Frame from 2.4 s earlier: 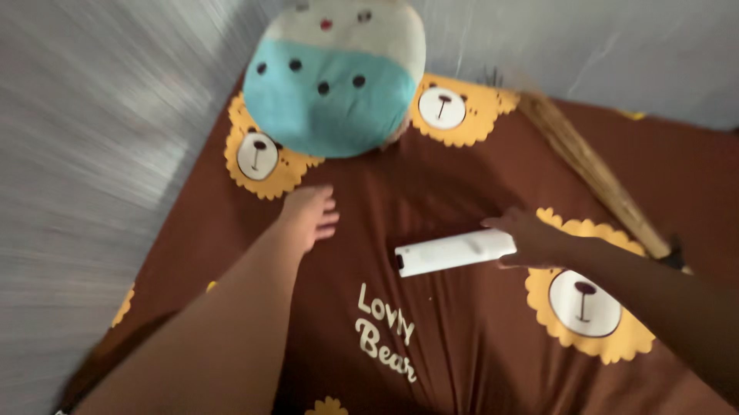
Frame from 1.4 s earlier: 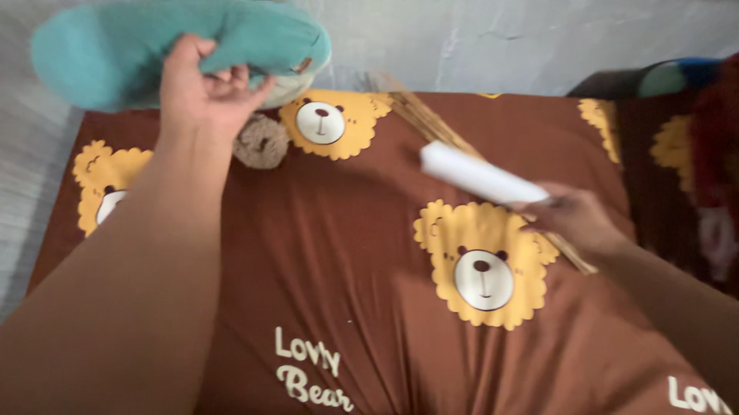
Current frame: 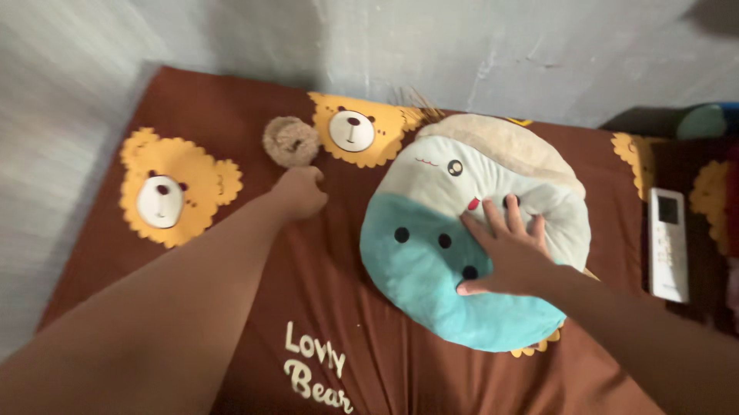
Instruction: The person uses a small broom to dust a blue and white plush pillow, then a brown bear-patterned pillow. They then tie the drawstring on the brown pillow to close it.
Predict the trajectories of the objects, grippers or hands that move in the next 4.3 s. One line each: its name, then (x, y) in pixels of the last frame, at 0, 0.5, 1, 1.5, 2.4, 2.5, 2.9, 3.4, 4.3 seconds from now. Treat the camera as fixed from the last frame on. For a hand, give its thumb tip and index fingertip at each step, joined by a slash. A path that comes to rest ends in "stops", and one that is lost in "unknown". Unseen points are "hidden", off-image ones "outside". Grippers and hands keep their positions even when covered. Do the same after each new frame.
blue and white plush pillow: (476, 231) (476, 231) (476, 231) (476, 231) (476, 231) (476, 231) (462, 227) (561, 258) (538, 414)
fluffy brown headband: (291, 141) (282, 146) (337, 145) (552, 195) (648, 226) stops
small stick broom: (430, 111) (430, 111) (430, 111) (430, 111) (430, 111) (430, 111) (547, 291) (646, 278) (624, 359)
left hand: (319, 199)/(316, 181) (311, 196)/(295, 167) (323, 131)/(321, 123) (530, 194)/(541, 175) (428, 264)/(422, 248) (406, 263)/(388, 244) (387, 273)/(365, 277) (403, 248)/(407, 188) outside/(435, 371)
right hand: (460, 298)/(464, 215) (466, 300)/(458, 219) (465, 282)/(459, 218) (578, 197)/(559, 187) (561, 309)/(561, 273) (553, 312)/(556, 267) (557, 313)/(545, 285) (724, 367)/(710, 365) outside

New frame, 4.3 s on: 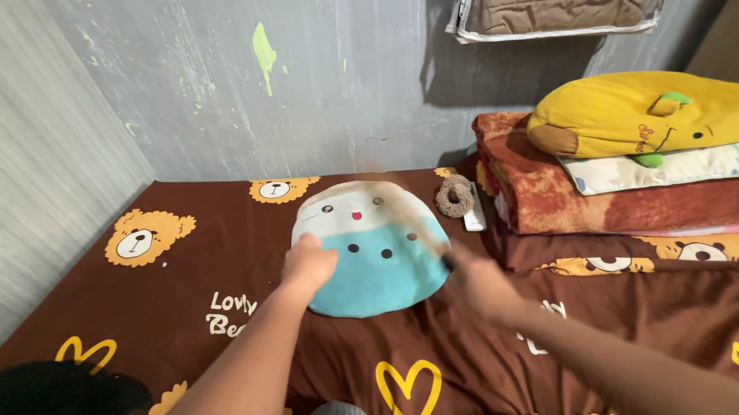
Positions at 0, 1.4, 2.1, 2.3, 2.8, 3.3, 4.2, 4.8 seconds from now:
blue and white plush pillow: (369, 247) (369, 247) (382, 250) (387, 266) (385, 264) (345, 207) (302, 273) (302, 273)
small stick broom: (418, 225) (374, 255) (416, 213) (393, 251) (475, 229) (477, 234) (343, 266) (344, 264)
left hand: (331, 256)/(317, 247) (325, 246)/(302, 223) (360, 274)/(360, 284) (350, 329)/(339, 338) (333, 233)/(325, 244) (300, 175)/(288, 175) (326, 324)/(297, 277) (326, 320)/(295, 284)
right hand: (455, 281)/(436, 237) (456, 319)/(428, 274) (464, 282)/(459, 246) (463, 314)/(449, 276) (518, 307)/(520, 270) (505, 295)/(502, 267) (421, 323)/(396, 284) (421, 323)/(394, 278)

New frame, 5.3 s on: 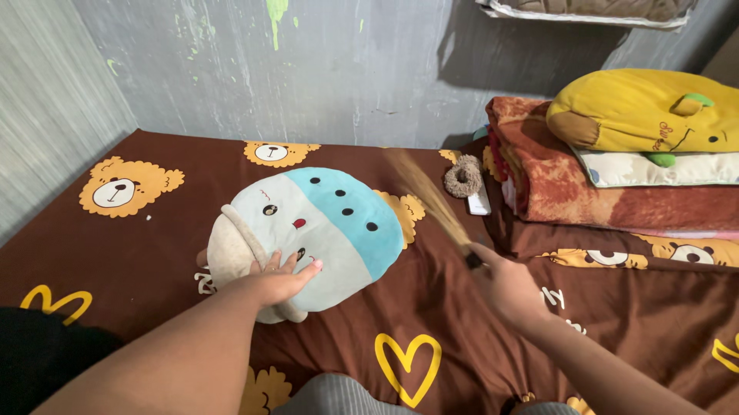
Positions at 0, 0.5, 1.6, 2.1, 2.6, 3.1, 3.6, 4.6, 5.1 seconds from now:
blue and white plush pillow: (305, 240) (305, 240) (305, 240) (305, 240) (305, 240) (305, 240) (305, 240) (361, 115) (356, 249)
small stick broom: (445, 217) (389, 225) (356, 218) (450, 226) (400, 225) (322, 244) (397, 206) (485, 158) (482, 176)
left hand: (320, 268)/(293, 255) (320, 270)/(292, 254) (328, 280)/(299, 248) (327, 277)/(316, 230) (332, 279)/(317, 234) (330, 283)/(312, 242) (331, 282)/(316, 239) (304, 111)/(320, 110) (295, 240)/(264, 236)
right hand: (480, 269)/(468, 241) (453, 277)/(434, 249) (419, 276)/(395, 243) (477, 275)/(473, 248) (453, 287)/(442, 260) (415, 310)/(379, 270) (444, 268)/(432, 239) (511, 241)/(514, 211) (512, 253)/(512, 225)

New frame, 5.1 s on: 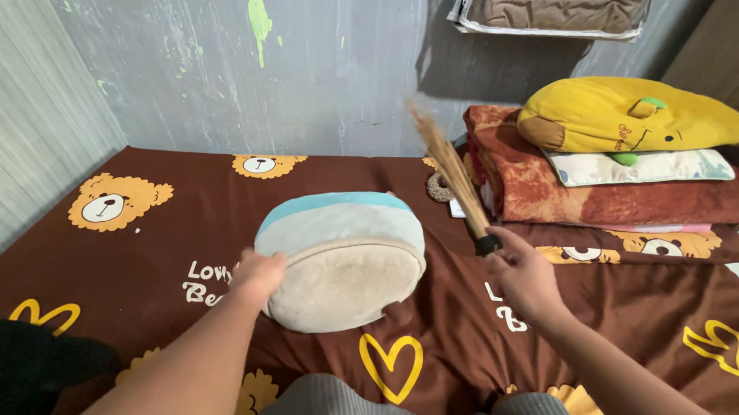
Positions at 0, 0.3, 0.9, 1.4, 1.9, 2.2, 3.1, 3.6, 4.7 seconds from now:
blue and white plush pillow: (342, 261) (342, 271) (342, 271) (342, 271) (342, 271) (342, 271) (342, 252) (286, 269) (275, 289)
small stick broom: (460, 187) (365, 238) (399, 223) (436, 224) (446, 234) (360, 247) (492, 227) (440, 163) (391, 191)
left hand: (281, 252)/(251, 249) (333, 267)/(314, 234) (335, 280)/(317, 250) (334, 281)/(317, 253) unknown
right hand: (491, 259)/(490, 233) (428, 293)/(411, 261) (457, 293)/(443, 260) (483, 279)/(474, 256) (491, 281)/(477, 254) (447, 300)/(423, 270) (536, 288)/(531, 264) (487, 242)/(481, 207) (433, 283)/(432, 235)

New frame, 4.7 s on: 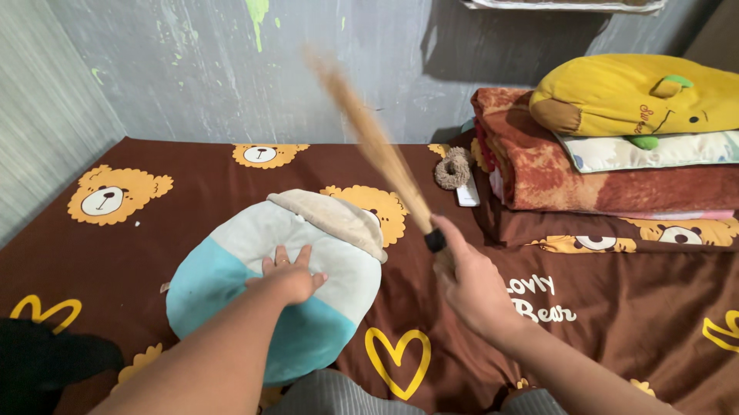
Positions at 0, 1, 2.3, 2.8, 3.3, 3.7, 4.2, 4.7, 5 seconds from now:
small stick broom: (395, 173) (451, 231) stops
right hand: (441, 267)/(439, 217) (412, 279)/(399, 259) (641, 249)/(657, 233) (436, 269)/(422, 247) (423, 286)/(406, 255) (413, 273)/(395, 258) (430, 268)/(419, 246) (479, 245)/(468, 234) (403, 250)/(391, 244)

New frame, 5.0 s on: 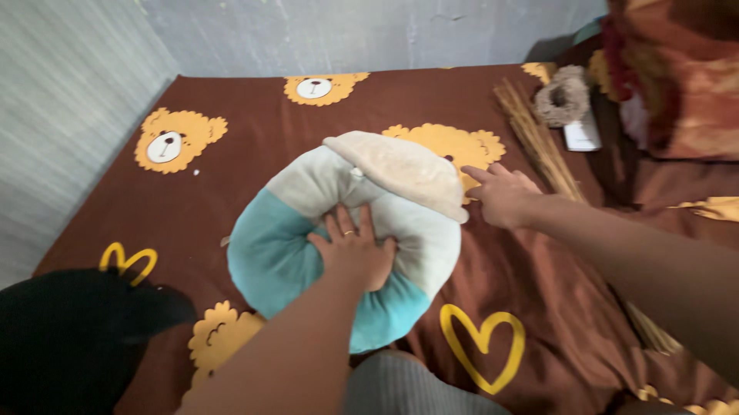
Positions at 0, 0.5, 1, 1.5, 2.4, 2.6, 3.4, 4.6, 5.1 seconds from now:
blue and white plush pillow: (346, 237) (346, 237) (346, 237) (346, 237) (346, 237) (346, 237) (296, 145) outside outside
small stick broom: (566, 190) (566, 190) (566, 190) (604, 234) (567, 240) (543, 208) (554, 130) (303, 35) hidden
left hand: (392, 239)/(361, 204) (393, 240)/(364, 204) (397, 235)/(365, 207) (403, 286)/(379, 212) (421, 275)/(391, 217) (436, 283)/(396, 215) (288, 93)/(258, 83) outside outside
right hand: (485, 211)/(470, 201) (531, 186)/(518, 154) outside (591, 298)/(601, 253) (559, 263)/(561, 225) (563, 264)/(563, 217) (564, 212)/(575, 185) outside outside

